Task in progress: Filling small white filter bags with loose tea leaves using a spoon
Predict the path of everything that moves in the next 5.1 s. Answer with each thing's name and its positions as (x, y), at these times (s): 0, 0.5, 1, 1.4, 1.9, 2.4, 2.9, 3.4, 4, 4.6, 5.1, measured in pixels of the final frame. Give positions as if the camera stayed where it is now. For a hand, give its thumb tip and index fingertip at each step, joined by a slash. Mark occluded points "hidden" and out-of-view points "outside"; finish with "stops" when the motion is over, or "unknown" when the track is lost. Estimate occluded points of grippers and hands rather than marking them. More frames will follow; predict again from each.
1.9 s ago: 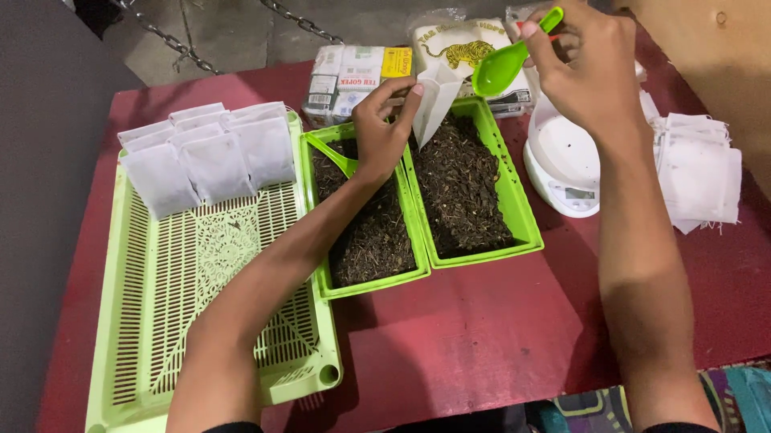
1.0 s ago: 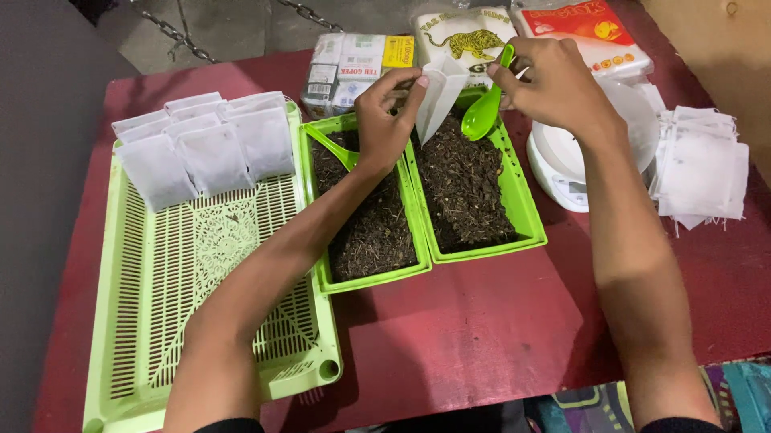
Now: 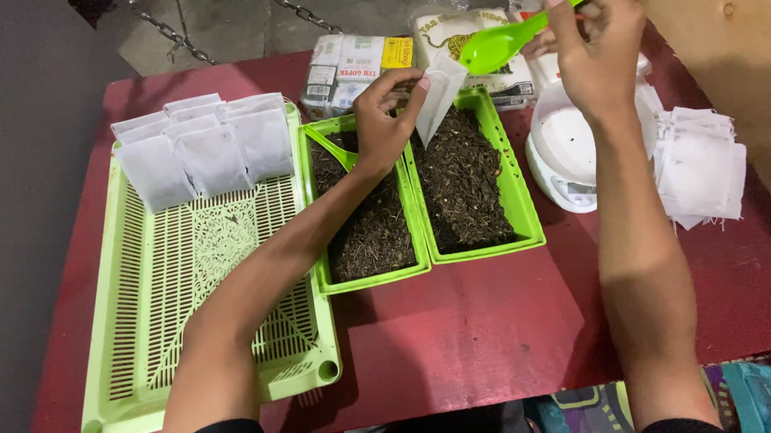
green plastic spoon: (516, 37) (501, 33) (528, 120) (512, 151) (496, 151) (499, 107) (513, 102) (523, 71) (512, 36) (498, 77) (482, 100)
small white filter bag: (438, 96) (439, 97) (438, 96) (436, 97) (435, 98) (433, 96) (437, 95) (436, 99) (447, 112) (441, 102) (438, 101)
right hand: outside/(552, 11) (523, 17)/(522, 22) (506, 92)/(552, 99) (483, 132)/(527, 138) (470, 135)/(507, 135) (488, 92)/(499, 97) (508, 84)/(530, 84) (532, 39)/(540, 53) (524, 17)/(524, 18) (505, 55)/(506, 65) (474, 80)/(473, 46)

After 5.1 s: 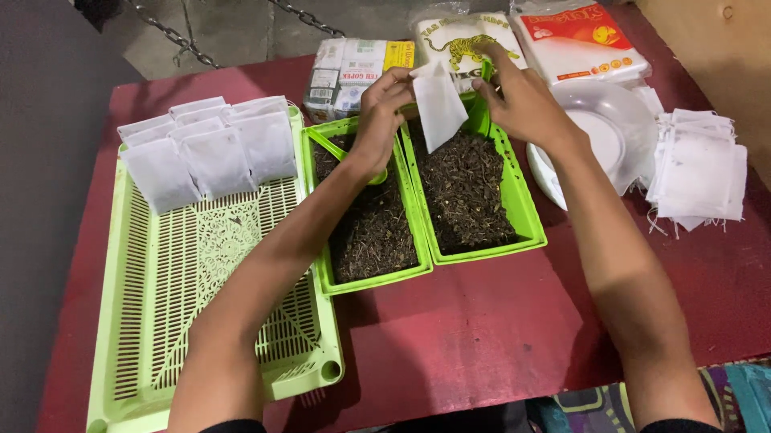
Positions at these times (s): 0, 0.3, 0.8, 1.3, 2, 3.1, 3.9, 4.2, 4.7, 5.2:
green plastic spoon: (482, 103) (476, 76) stops
small white filter bag: (438, 105) (423, 101) (419, 84) (438, 64) (418, 81) stops
left hand: (415, 95)/(419, 82) (400, 89)/(408, 73) (401, 71)/(419, 64) (425, 104)/(431, 95) (432, 119)/(427, 107) (429, 123)/(431, 120) (430, 117)/(430, 115) (431, 118)/(431, 110) (428, 117)/(428, 99) (432, 114)/(431, 106)
right hand: (474, 84)/(474, 50) (502, 70)/(487, 44) (430, 104)/(432, 101) (446, 91)/(450, 90) (440, 110)/(442, 100) (431, 104)/(446, 109) (444, 114)/(439, 103) (447, 113)/(441, 101) (445, 114)/(442, 104) (435, 114)/(439, 109)

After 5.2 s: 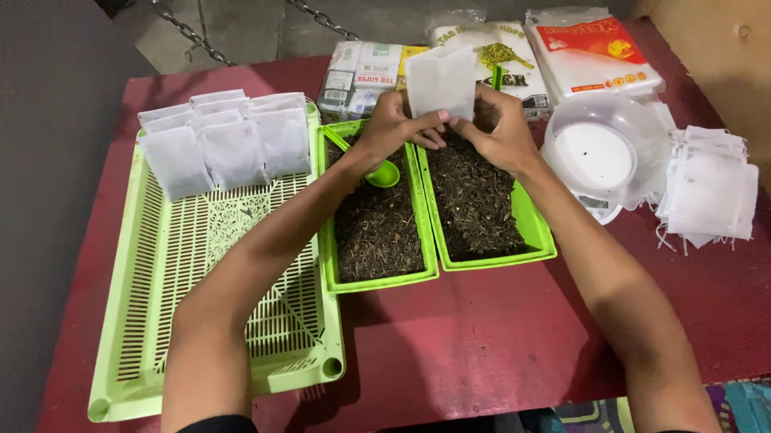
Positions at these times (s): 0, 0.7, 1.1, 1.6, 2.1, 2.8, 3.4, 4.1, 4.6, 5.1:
small white filter bag: (441, 84) (438, 78) (437, 83) (441, 79) (444, 75) (442, 76) (444, 80) (465, 71) (470, 87) (469, 79)
left hand: (449, 116)/(448, 109) (444, 123)/(441, 113) (441, 121)/(441, 114) (442, 117)/(440, 111) (433, 107)/(433, 98) (439, 112)/(445, 105) (447, 119)/(449, 104) (451, 114)/(451, 103) (446, 122)/(448, 111) (459, 126)/(450, 87)
right hand: (451, 117)/(456, 113) (456, 104)/(457, 111) (442, 121)/(452, 110) (464, 95)/(464, 113) (462, 96)/(458, 100) (460, 91)/(465, 111) (457, 100)/(451, 97) (467, 110)/(466, 112) (462, 120)/(467, 119) (460, 121)/(457, 102)

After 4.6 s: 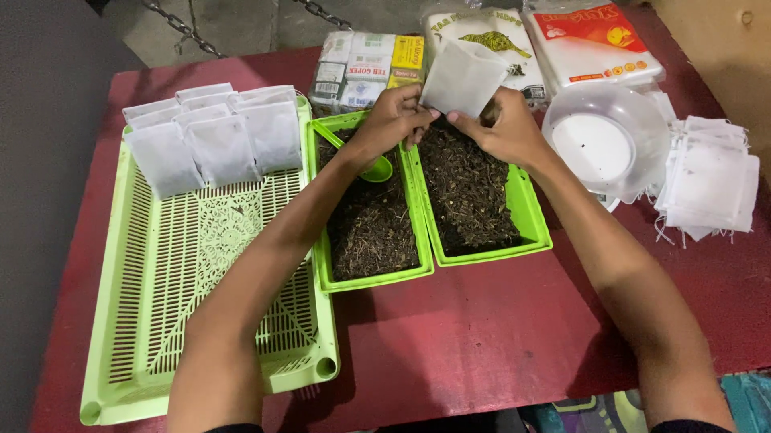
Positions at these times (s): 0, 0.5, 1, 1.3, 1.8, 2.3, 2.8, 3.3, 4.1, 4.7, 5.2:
left hand: (438, 115)/(441, 103) (451, 118)/(443, 78) (439, 95)/(441, 90) (437, 91)/(441, 94) (442, 94)/(429, 99) (436, 99)/(442, 89) (449, 108)/(443, 97) (447, 105)/(444, 98) (445, 99)/(451, 92) (452, 115)/(450, 97) (452, 121)/(451, 99)
right hand: (455, 112)/(460, 111) (452, 113)/(450, 94) (453, 113)/(463, 76) (463, 97)/(458, 97) (455, 114)/(467, 95) (457, 105)/(476, 102) (458, 101)/(459, 89) (460, 100)/(460, 97) (466, 94)/(466, 97) (458, 106)/(460, 74) (468, 106)/(464, 94)

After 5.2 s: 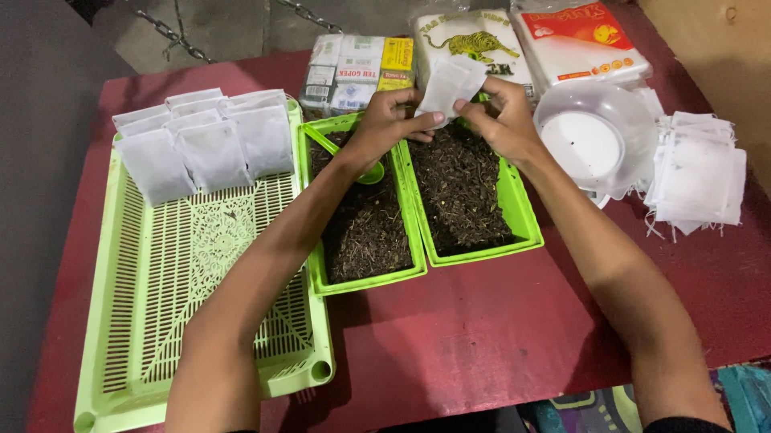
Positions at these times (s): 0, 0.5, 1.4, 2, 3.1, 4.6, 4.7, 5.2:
small white filter bag: (449, 89) (452, 88) (455, 91) (447, 94) (453, 104) stops
left hand: (441, 121)/(440, 99) (444, 116)/(442, 108) (447, 115)/(438, 104) (444, 109)/(438, 88) (436, 96)/(438, 82) (439, 90)/(435, 77) (440, 87)/(432, 75) (442, 87)/(441, 77)
right hand: (457, 106)/(453, 94) (454, 112)/(449, 106) (452, 108)/(454, 105) (447, 125)/(438, 103) (469, 87)/(473, 87) (465, 104)/(478, 99) (470, 97)/(482, 100) (478, 89)/(481, 87)

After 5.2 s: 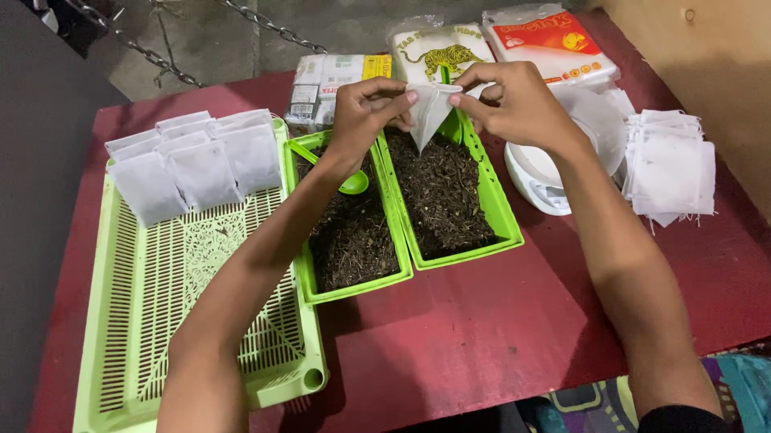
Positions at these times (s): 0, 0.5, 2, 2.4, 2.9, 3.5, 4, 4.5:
green plastic spoon: (449, 108) hidden (454, 107) (451, 105) (451, 104) (460, 100) (494, 57) (486, 47)
small white filter bag: (430, 112) (436, 109) (415, 98) (413, 103) (412, 106) (414, 106) (418, 108) (425, 116)
left hand: (416, 100)/(415, 90) (414, 94)/(418, 84) (404, 94)/(399, 81) (401, 91)/(397, 82) (401, 97)/(396, 83) (402, 99)/(402, 89) (408, 104)/(401, 92) (411, 106)/(409, 94)
right hand: (450, 100)/(453, 98) (432, 141)/(437, 69) (453, 106)/(450, 100) (453, 104)/(455, 93) (454, 99)/(455, 96) (468, 85)/(469, 87) (508, 36)/(509, 37) (503, 33)/(502, 31)

